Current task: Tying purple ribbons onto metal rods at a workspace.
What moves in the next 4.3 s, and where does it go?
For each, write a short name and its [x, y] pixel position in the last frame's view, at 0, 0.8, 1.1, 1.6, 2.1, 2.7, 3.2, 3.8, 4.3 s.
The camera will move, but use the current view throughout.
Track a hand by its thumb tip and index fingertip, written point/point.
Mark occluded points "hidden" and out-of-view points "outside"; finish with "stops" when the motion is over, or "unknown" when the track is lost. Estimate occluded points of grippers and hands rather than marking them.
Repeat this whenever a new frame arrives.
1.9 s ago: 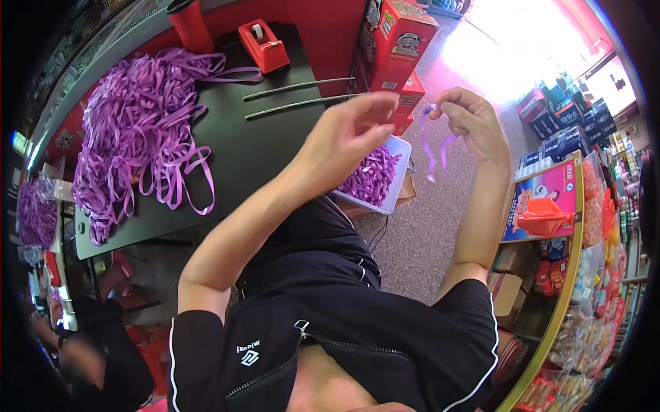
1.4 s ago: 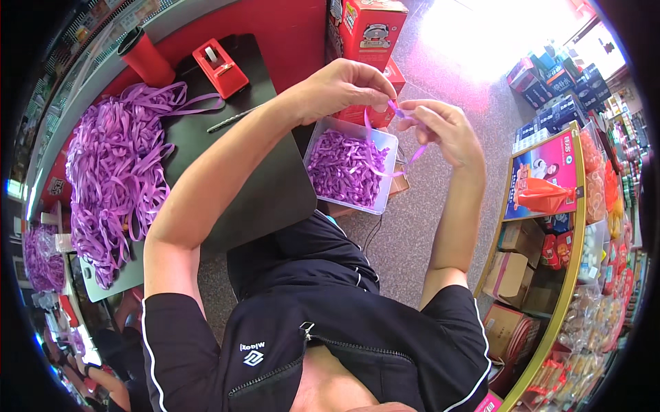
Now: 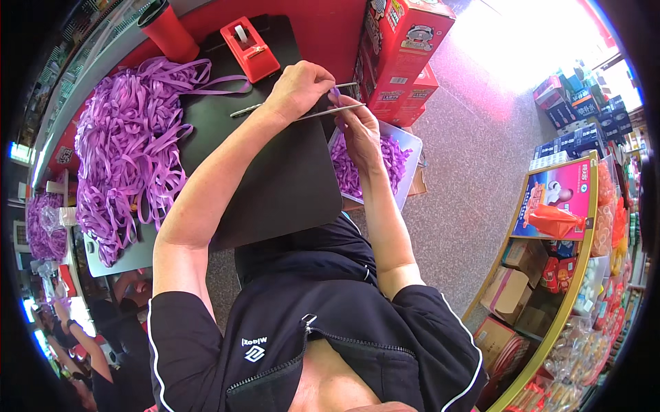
purple ribbon strip: [335, 96] [337, 101] [336, 101] [340, 99] [340, 97] [342, 94] [339, 94] [338, 97] [340, 120]
right hand: [346, 107]/[341, 97] [338, 94]/[334, 87] [340, 93]/[335, 88] [349, 89]/[337, 85] [339, 85]/[335, 78] [336, 77]/[332, 69] [334, 84]/[330, 76] [334, 92]/[330, 87] [340, 153]/[338, 149]

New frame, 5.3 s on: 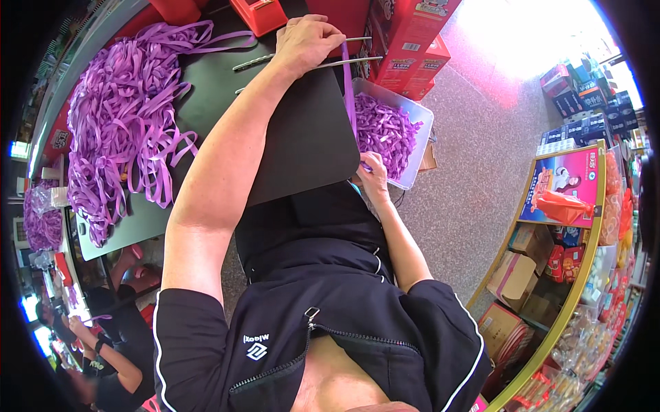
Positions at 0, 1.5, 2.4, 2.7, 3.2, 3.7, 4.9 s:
purple ribbon strip: [349, 95] [357, 90] [350, 76] [354, 87] [350, 93] [361, 124] [344, 28]
left hand: [342, 39]/[338, 34] [347, 35]/[338, 30] [346, 37]/[337, 32] [346, 35]/[338, 31] [339, 35]/[332, 30] [347, 36]/[339, 33] [333, 51]/[340, 46]
right hand: [353, 164]/[355, 158] [400, 150]/[401, 138] [357, 104]/[357, 100] [360, 135]/[360, 132] [358, 152]/[357, 146] [379, 213]/[378, 206] outside

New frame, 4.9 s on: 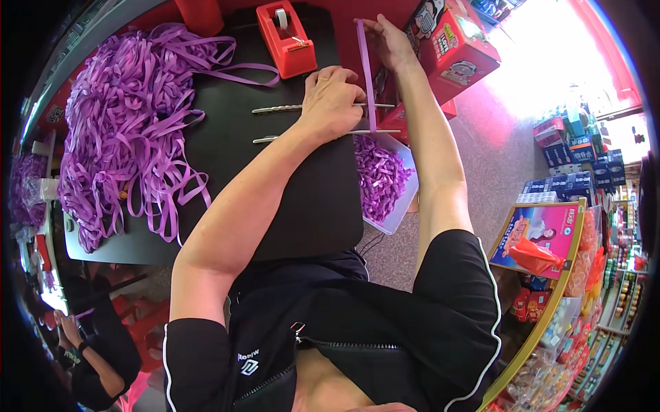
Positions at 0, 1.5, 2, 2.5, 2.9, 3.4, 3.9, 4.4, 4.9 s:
purple ribbon strip: [367, 78] [375, 156] [376, 150] [375, 151] [375, 123] [371, 96] [372, 109] [373, 92] [371, 98]
right hand: [379, 15]/[358, 21] [380, 217]/[384, 216] [384, 211]/[382, 212] [387, 214]/[379, 212] [419, 134]/[400, 134] [386, 55]/[368, 61] [384, 80]/[370, 84] [391, 49]/[369, 54] [384, 62]/[364, 68]

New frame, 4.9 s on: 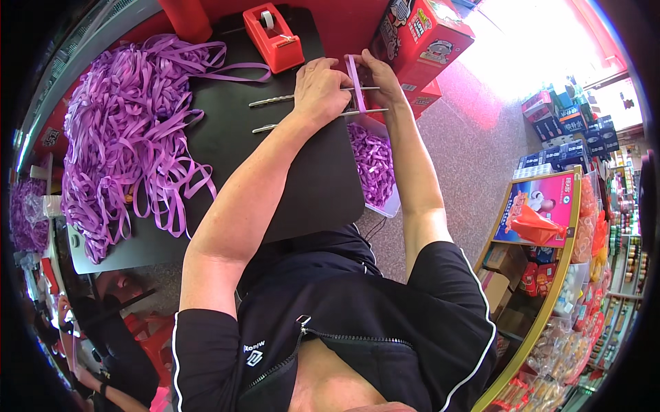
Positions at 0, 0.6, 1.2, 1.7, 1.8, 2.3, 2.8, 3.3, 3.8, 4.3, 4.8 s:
purple ribbon strip: [357, 85] [356, 87] [360, 100] [360, 102] [360, 100] [365, 111] [367, 115] [368, 119] hidden hidden hidden
right hand: [365, 51]/[347, 59] [365, 49]/[349, 58] [364, 99]/[356, 105] [380, 114]/[364, 119] [377, 108]/[362, 116] [386, 90]/[367, 112] [332, 21]/[327, 23] [284, 18]/[293, 27] [300, 27]/[309, 34] [301, 40]/[307, 47] [300, 39]/[304, 44]

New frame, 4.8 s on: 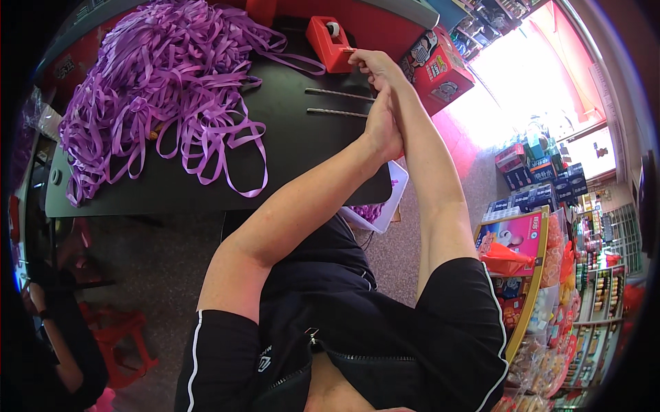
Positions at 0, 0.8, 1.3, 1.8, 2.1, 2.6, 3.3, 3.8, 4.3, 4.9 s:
purple ribbon strip: hidden [398, 122] [394, 124] [395, 120] [394, 119] [389, 116] [388, 118] [392, 116] [377, 116] [384, 115]
left hand: [386, 83]/[409, 82] [411, 103]/[416, 106] [403, 108]/[403, 107] [412, 111]/[401, 107] [412, 110]/[401, 106] [384, 92]/[386, 98] [385, 90]/[405, 114] [381, 85]/[391, 120] unknown
right hand: [350, 55]/[351, 59] [424, 103]/[407, 102] [408, 121]/[406, 111] [419, 104]/[410, 105] [414, 111]/[410, 113] [392, 110]/[387, 112] [385, 110]/[388, 118] [399, 115]/[388, 117] [384, 122]/[372, 113] [383, 119]/[371, 115]

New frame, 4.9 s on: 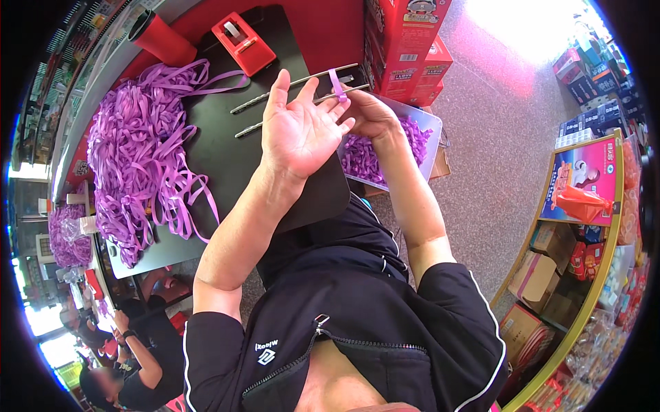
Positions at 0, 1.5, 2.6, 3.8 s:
left hand: [284, 72]/[322, 79] [290, 75]/[345, 87] [282, 76]/[321, 78] unknown
right hand: [346, 87]/[329, 88] [352, 77]/[346, 80] [344, 61]/[345, 57] [344, 58]/[348, 86]

